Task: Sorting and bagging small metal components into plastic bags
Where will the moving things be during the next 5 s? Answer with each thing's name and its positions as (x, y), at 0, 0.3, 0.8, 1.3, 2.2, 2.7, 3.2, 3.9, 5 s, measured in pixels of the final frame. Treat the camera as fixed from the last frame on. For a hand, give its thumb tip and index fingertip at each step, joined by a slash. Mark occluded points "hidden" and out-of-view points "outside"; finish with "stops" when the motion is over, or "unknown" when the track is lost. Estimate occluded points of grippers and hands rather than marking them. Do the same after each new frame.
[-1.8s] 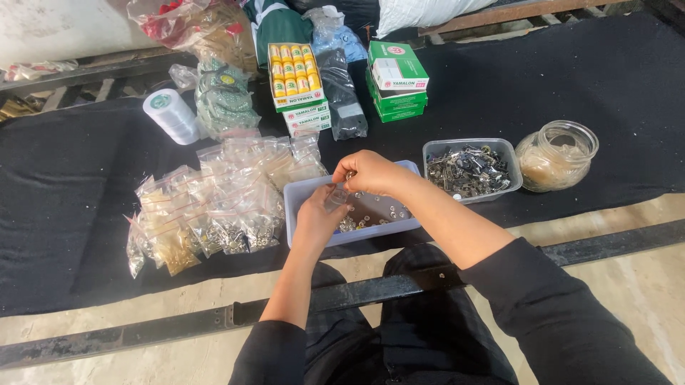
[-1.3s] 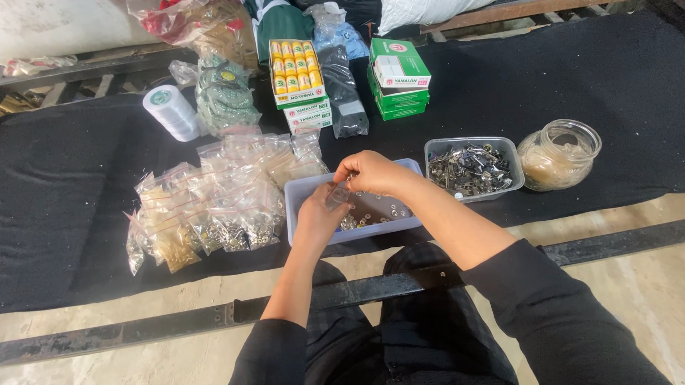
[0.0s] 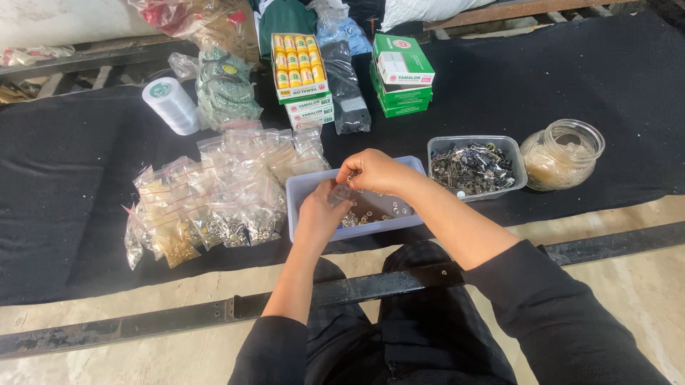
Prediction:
small clear zip bag of metal snaps: (338, 195) (338, 196) (339, 195) (339, 195) (341, 196) (341, 196) (338, 195) (337, 194) (322, 190)
left hand: (355, 205)/(342, 187) (354, 204)/(341, 187) (353, 203)/(340, 188) (352, 196)/(341, 193) (353, 201)/(337, 182) (353, 201)/(337, 183) (354, 203)/(337, 183) (352, 198)/(336, 180) (338, 192)/(320, 173)
right hand: (355, 186)/(339, 183) (354, 186)/(340, 182) (351, 182)/(338, 181) (349, 177)/(332, 181) (377, 192)/(376, 192) (378, 192)/(377, 191) (349, 182)/(352, 183) (364, 181)/(358, 184) (390, 216)/(387, 209)

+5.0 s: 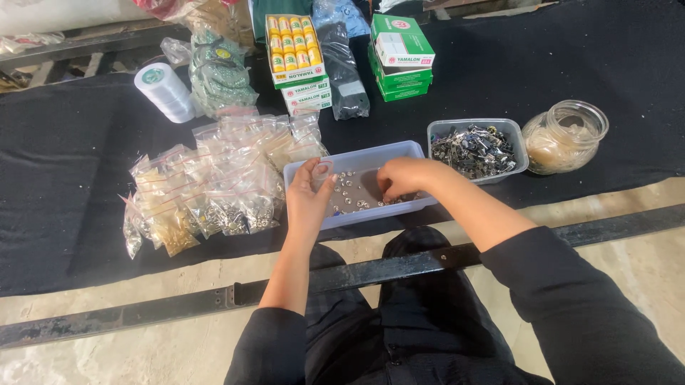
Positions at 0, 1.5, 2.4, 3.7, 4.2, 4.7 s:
small clear zip bag of metal snaps: (320, 176) (338, 184) (339, 184) (354, 190) (394, 210) (370, 227)
left hand: (336, 179)/(318, 160) (354, 193)/(338, 173) (353, 190)/(337, 172) (345, 177)/(355, 169) (398, 211)/(390, 178) (374, 244)/(370, 228)
right hand: (389, 202)/(387, 195) (347, 169)/(343, 171) (344, 166)/(343, 167) (373, 203)/(373, 198) (393, 206)/(391, 202) (379, 220)/(374, 220)

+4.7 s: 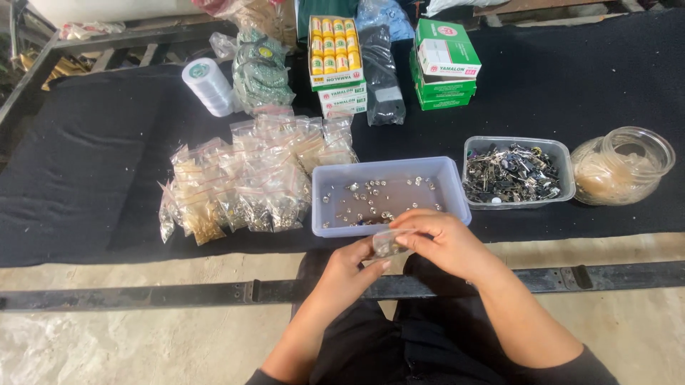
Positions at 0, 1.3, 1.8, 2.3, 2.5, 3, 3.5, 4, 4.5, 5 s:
small clear zip bag of metal snaps: (390, 243) (330, 149) (356, 146) stops
small brownish translucent zip bag: hidden hidden hidden hidden hidden hidden hidden (638, 130) (370, 245) (376, 269)
left hand: (391, 260)/(390, 243) (304, 257)/(296, 236) (306, 257)/(299, 235) (304, 260)/(296, 236) (305, 260)/(295, 237) (303, 260)/(295, 238) (304, 261)/(295, 239) (307, 252)/(298, 231) (348, 241)/(371, 226) (361, 255)/(379, 244)
right hand: (400, 236)/(394, 236) (348, 153)/(336, 143) (382, 147)/(376, 125) (620, 140)/(616, 151) (606, 130)/(603, 168) (580, 170)/(585, 168) (621, 163)/(608, 146) (679, 133)/(667, 131) (395, 277)/(390, 278) (406, 309)/(398, 291)

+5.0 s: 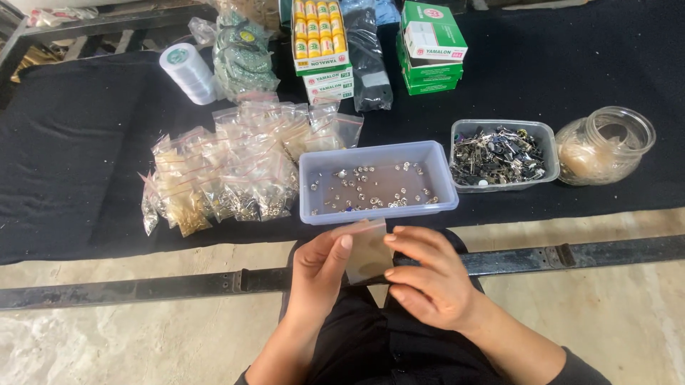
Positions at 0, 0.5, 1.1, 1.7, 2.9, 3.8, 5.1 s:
small brownish translucent zip bag: (366, 252) (393, 243) (381, 274) (371, 301) (340, 277) stops
left hand: (350, 239)/(368, 228) (374, 256)/(376, 244) (396, 288)/(399, 261) (375, 318)/(400, 291) (337, 271)/(360, 248) stops
right hand: (396, 291)/(389, 274) (406, 274)/(398, 261) (386, 309)/(402, 302) (388, 346)/(374, 320) (324, 195)/(320, 197) (411, 183)/(404, 179) (317, 192)/(318, 215)

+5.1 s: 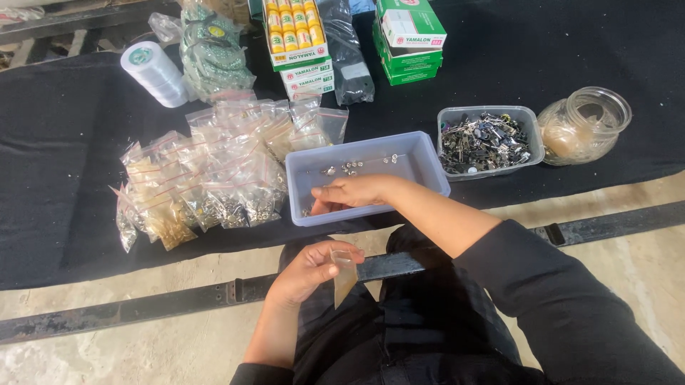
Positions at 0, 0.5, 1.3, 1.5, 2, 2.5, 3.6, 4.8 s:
small brownish translucent zip bag: (344, 277) (344, 277) (343, 279) (342, 277) (316, 171) (327, 172) stops
left hand: (343, 268)/(358, 245) (343, 267)/(358, 245) (341, 271)/(355, 245) (339, 268)/(353, 246) (310, 161)/(297, 139) (341, 178)/(326, 152) (348, 186)/(334, 164) (350, 186)/(336, 173)
right hand: (309, 190)/(311, 213) (318, 175)/(312, 207) (341, 191)/(325, 195) (357, 186)/(337, 181) (355, 200)/(342, 197) (351, 189)/(349, 182) (346, 157)/(333, 148) (331, 158)/(322, 164)

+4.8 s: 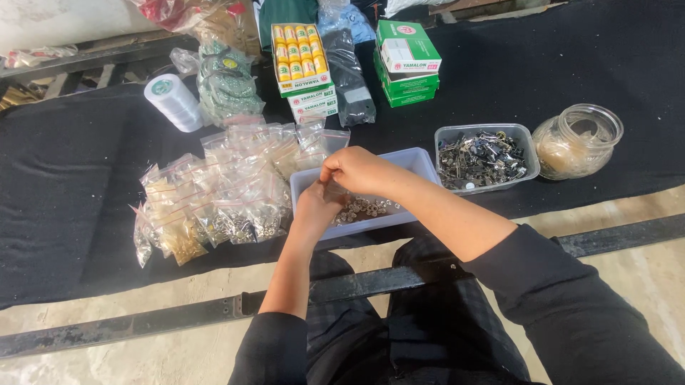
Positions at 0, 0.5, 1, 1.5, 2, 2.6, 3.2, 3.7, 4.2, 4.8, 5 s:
small brownish translucent zip bag: (334, 194) (316, 182) (317, 183) (318, 184) (339, 189) (344, 195) stops
pinch of small silver snaps: hidden hidden hidden (367, 206) (377, 193) (356, 173) (347, 176) (345, 178) (347, 178) hidden hidden
left hand: (353, 204)/(340, 191) (329, 184)/(308, 166) (331, 186)/(311, 166) (335, 187)/(315, 168) (352, 194)/(337, 170) (356, 200)/(339, 179) (355, 199)/(336, 181) stops
right hand: (334, 178)/(326, 183) (354, 196)/(340, 193) (367, 209)/(364, 208) (381, 218)/(374, 214) (378, 203)/(370, 199) (353, 176)/(348, 166) (345, 177)/(339, 170) (346, 180)/(340, 174) (348, 182)/(340, 179) (346, 183)/(334, 185) (346, 175)/(336, 175)

